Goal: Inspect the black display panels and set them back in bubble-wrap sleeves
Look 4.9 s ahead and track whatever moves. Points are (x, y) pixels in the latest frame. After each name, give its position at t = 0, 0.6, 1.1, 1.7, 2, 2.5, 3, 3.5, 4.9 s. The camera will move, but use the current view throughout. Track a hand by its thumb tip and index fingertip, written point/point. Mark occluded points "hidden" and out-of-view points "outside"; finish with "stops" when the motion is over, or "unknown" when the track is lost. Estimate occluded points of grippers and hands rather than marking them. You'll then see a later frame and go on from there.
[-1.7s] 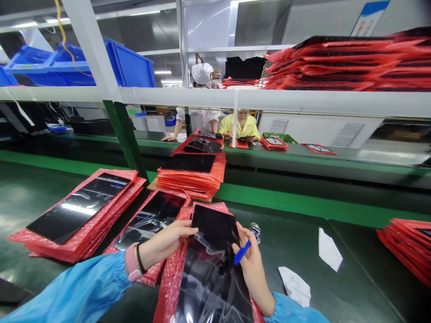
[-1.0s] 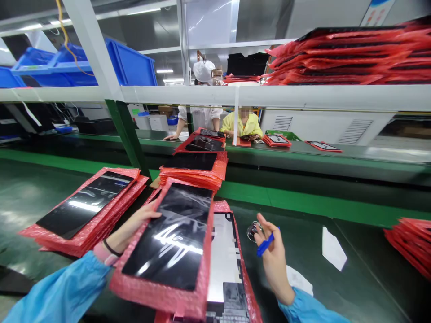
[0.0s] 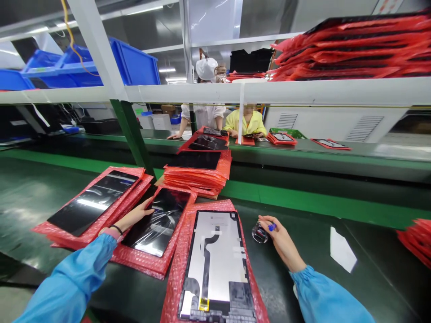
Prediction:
black display panel: (217, 265) (217, 265) (217, 264) (218, 257) (225, 226) (227, 201) (227, 208) (221, 200) (217, 199)
blue pen: (271, 228) (260, 269) (260, 269) (279, 261) (324, 252) (322, 241) (304, 243) (313, 239) (298, 239)
left hand: (160, 207)/(159, 196) (183, 229)/(183, 219) (192, 240)/(194, 231) (212, 244)/(214, 221) (211, 217)/(209, 197) (205, 196)/(203, 174) (210, 205)/(205, 178) (205, 194)/(200, 178) (208, 206)/(196, 188)
right hand: (262, 220)/(265, 218) (234, 256)/(238, 271) (234, 268)/(248, 279) (250, 241)/(247, 259) (290, 212)/(279, 207) (270, 214)/(258, 202) (259, 205)/(257, 211) (265, 203)/(263, 204) (264, 201)/(265, 211)

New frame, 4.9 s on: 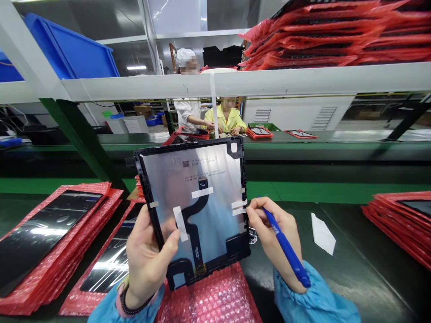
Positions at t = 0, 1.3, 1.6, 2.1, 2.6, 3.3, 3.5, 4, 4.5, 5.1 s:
black display panel: (195, 211) (205, 214) (205, 213) (205, 194) (220, 213) (223, 209) (226, 209) (220, 206) (187, 190) (187, 191)
blue pen: (286, 247) (286, 234) (287, 236) (283, 228) (284, 218) (279, 243) (284, 247) (297, 233) (264, 259) (273, 266)
left hand: (181, 226)/(165, 204) (185, 214)/(178, 190) (183, 214)/(178, 190) (186, 215)/(186, 201) (204, 227)/(220, 220) (206, 252)/(214, 251) (186, 220)/(193, 223) (162, 190)/(163, 191) (118, 206)/(127, 204) (123, 193)/(128, 192)
right hand: (247, 206)/(249, 217) (242, 206)/(246, 219) (242, 206)/(243, 218) (256, 201)/(247, 181) (256, 206)/(253, 199) (244, 229)/(243, 192) (249, 233)/(247, 191) (267, 219)/(258, 193) (221, 240)/(241, 187) (230, 248)/(234, 201)

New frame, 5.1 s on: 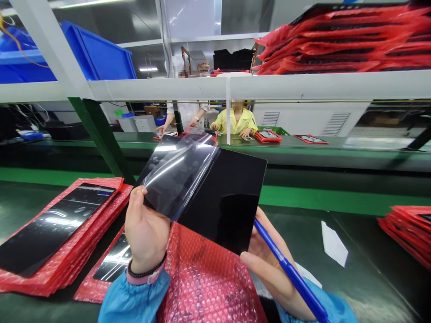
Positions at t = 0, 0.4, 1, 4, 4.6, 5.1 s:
black display panel: (202, 190) (205, 209) (197, 221) (215, 263) (228, 260) (235, 262)
blue pen: (290, 269) (304, 273) (329, 287) hidden (298, 216) (294, 214)
left hand: (141, 188)/(146, 187) (143, 188)/(143, 190) (142, 189)/(144, 193) (219, 263)/(213, 227) (193, 208)/(199, 194) (195, 202)/(199, 189)
right hand: (245, 248)/(249, 202) (246, 236)/(242, 231) (259, 241)/(258, 272) unknown

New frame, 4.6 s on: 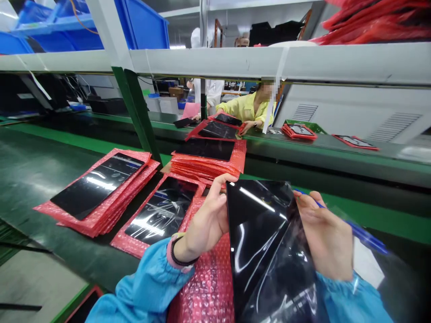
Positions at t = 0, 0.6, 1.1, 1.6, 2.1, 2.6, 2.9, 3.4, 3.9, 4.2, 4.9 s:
black display panel: (271, 256) (271, 257) (266, 257) (234, 279) (223, 280) (228, 279) (219, 266) (158, 216) (162, 215) stops
red bubble-wrap sleeve: (210, 265) (210, 265) (210, 265) (218, 273) (222, 274) (224, 275) (214, 265) (156, 220) stops
blue pen: (347, 226) (337, 223) (330, 221) (282, 222) (296, 232) (299, 237) (298, 238) (299, 237) (295, 268) (277, 284) (277, 261)
left hand: (229, 194)/(234, 180) (228, 188)/(232, 176) (228, 191)/(235, 178) (195, 211)/(195, 203) (197, 242)/(187, 247) (202, 239)/(188, 242) (200, 219)/(196, 221) (155, 197)/(154, 191) (169, 193)/(168, 188) (199, 247)/(200, 235) (209, 236)/(208, 231)
right hand: (308, 208)/(317, 199) (298, 206)/(309, 201) (287, 201)/(301, 193) (254, 208)/(261, 205) (277, 212)/(281, 202) (277, 224)/(274, 219) (278, 225)/(274, 217) (280, 223)/(279, 214) (276, 246)/(259, 251) (238, 268)/(248, 276) (246, 252)/(258, 269)

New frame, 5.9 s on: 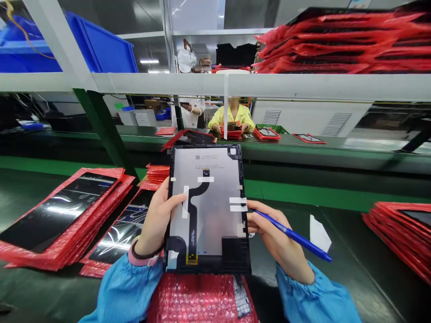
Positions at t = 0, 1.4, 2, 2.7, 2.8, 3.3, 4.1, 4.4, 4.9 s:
black display panel: (207, 209) (212, 184) (226, 201) (241, 196) (241, 197) (211, 187) (198, 201) (193, 203) (196, 212)
blue pen: (293, 235) (283, 214) (282, 224) (296, 240) (299, 239) (253, 249) (282, 258) (284, 260) (282, 243)
left hand: (189, 192)/(185, 175) (195, 199)/(196, 180) (227, 246)/(238, 234) (184, 184)/(185, 191) (185, 183)/(185, 187) (156, 178)/(159, 175) (144, 179)/(148, 181) (144, 178)/(144, 183) (149, 183)/(150, 189)
right hand: (250, 211)/(239, 202) (254, 190)/(254, 176) (255, 205)/(244, 190) (270, 221)/(264, 195) (274, 219)/(265, 195) (227, 245)/(226, 199) (232, 231)/(234, 238) (236, 233)/(228, 244) (238, 225)/(232, 235)

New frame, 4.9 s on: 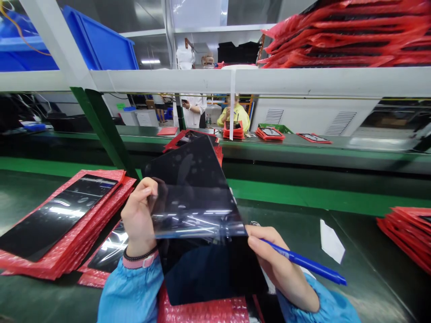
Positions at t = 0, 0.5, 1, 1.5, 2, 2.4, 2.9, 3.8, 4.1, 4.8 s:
black display panel: (201, 220) (208, 239) (210, 241) (216, 240) (242, 253) (245, 250) (251, 249) (257, 247) (255, 248) (245, 252)
blue pen: (303, 261) (287, 284) (263, 267) (298, 272) (339, 260) (317, 239) (308, 229) (289, 213) (288, 212) (314, 223)
left hand: (151, 188)/(151, 196) (163, 206)/(170, 216) (170, 214)/(179, 223) (178, 227)/(188, 241) (202, 248)/(218, 248) (220, 257)/(170, 204) (240, 292)/(224, 221) unknown
right hand: (250, 238)/(243, 248) (227, 262)/(224, 235) (226, 266)/(279, 212) (256, 250)/(290, 238) (292, 238)/(327, 227) (278, 209)/(292, 198) (274, 209)/(284, 197) (266, 205)/(269, 196) (265, 205)/(268, 196) (279, 202)/(286, 198)

